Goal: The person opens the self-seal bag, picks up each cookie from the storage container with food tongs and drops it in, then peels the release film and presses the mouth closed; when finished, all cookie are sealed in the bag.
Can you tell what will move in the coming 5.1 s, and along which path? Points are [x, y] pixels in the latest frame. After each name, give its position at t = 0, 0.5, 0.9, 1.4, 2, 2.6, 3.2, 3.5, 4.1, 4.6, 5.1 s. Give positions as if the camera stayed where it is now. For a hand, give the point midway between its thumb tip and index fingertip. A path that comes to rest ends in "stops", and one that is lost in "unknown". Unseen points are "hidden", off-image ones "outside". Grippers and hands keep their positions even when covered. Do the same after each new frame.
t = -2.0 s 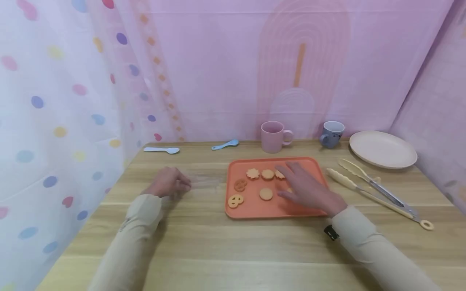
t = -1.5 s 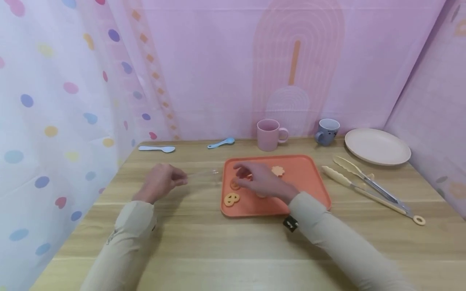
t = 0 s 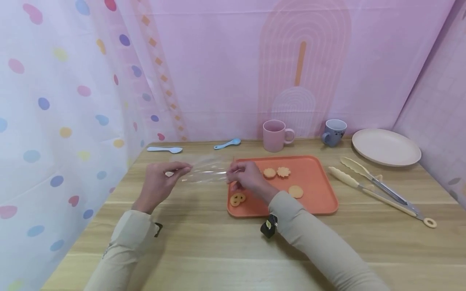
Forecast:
clear self-seal plastic bag: [202, 172] [201, 179] [202, 180] [200, 180] [200, 182] [199, 185] [199, 186] [200, 185] [200, 187] stops
cream-tipped metal food tongs: [381, 188] [381, 188] [381, 188] [381, 188] [374, 176] [342, 168] [326, 170] [326, 169] [310, 166] [273, 174] [253, 177]
flower-shaped cookie: [284, 172] [284, 172] [284, 172] [284, 172] [284, 172] [284, 172] [284, 172] [284, 172] [265, 169] [229, 182] [214, 186]
left hand: [181, 168] [178, 172] [178, 174] [174, 175] [174, 177] [174, 179] [176, 180] stops
right hand: [217, 176] [247, 173] [325, 167] [355, 183] [355, 179] [319, 170] [304, 172] [305, 172] [290, 171] [253, 178] [234, 182]

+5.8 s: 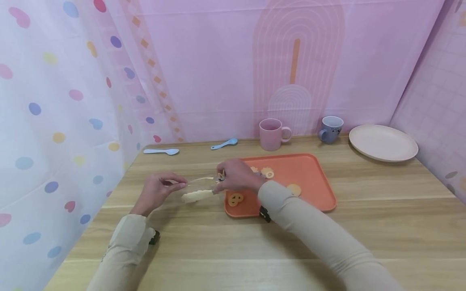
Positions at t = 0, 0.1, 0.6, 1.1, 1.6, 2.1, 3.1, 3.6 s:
cream-tipped metal food tongs: [223, 184] [223, 184] [243, 181] [274, 184] [275, 185] [270, 179] [237, 182] [230, 185]
light pretzel-shaped cookie: [235, 200] [235, 200] [235, 200] [235, 200] [234, 200] [229, 191] [199, 193] [193, 194]
right hand: [208, 186] [208, 187] [228, 184] [255, 189] [257, 190] [251, 184] [221, 186] [215, 188]

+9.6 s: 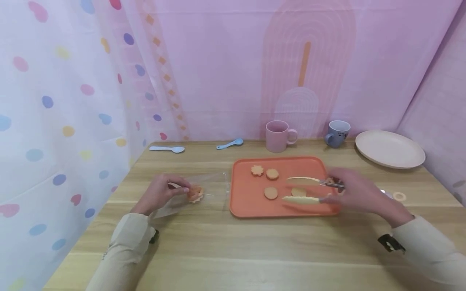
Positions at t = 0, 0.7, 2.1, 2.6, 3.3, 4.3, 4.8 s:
cream-tipped metal food tongs: [333, 191] [346, 193] [260, 182] [243, 184] [228, 186] [232, 186] [244, 183]
round golden cookie: [299, 192] [298, 194] [220, 187] [207, 190] [193, 189] [196, 190] [196, 192]
right hand: [309, 193] [322, 196] [240, 185] [224, 188] [211, 187] [215, 188] [227, 186]

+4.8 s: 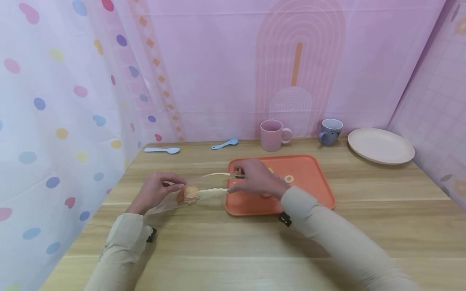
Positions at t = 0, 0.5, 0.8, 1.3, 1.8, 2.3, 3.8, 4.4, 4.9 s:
cream-tipped metal food tongs: [239, 182] [297, 184] [311, 188] [305, 191] [299, 189] [300, 189] [258, 183] [239, 186] [231, 189]
round golden cookie: [266, 195] [266, 195] [266, 195] [266, 192] [260, 191] [257, 194] [218, 187] [200, 187] [192, 189]
right hand: [222, 185] [275, 185] [289, 189] [285, 192] [278, 190] [280, 191] [239, 185] [222, 189] [214, 189]

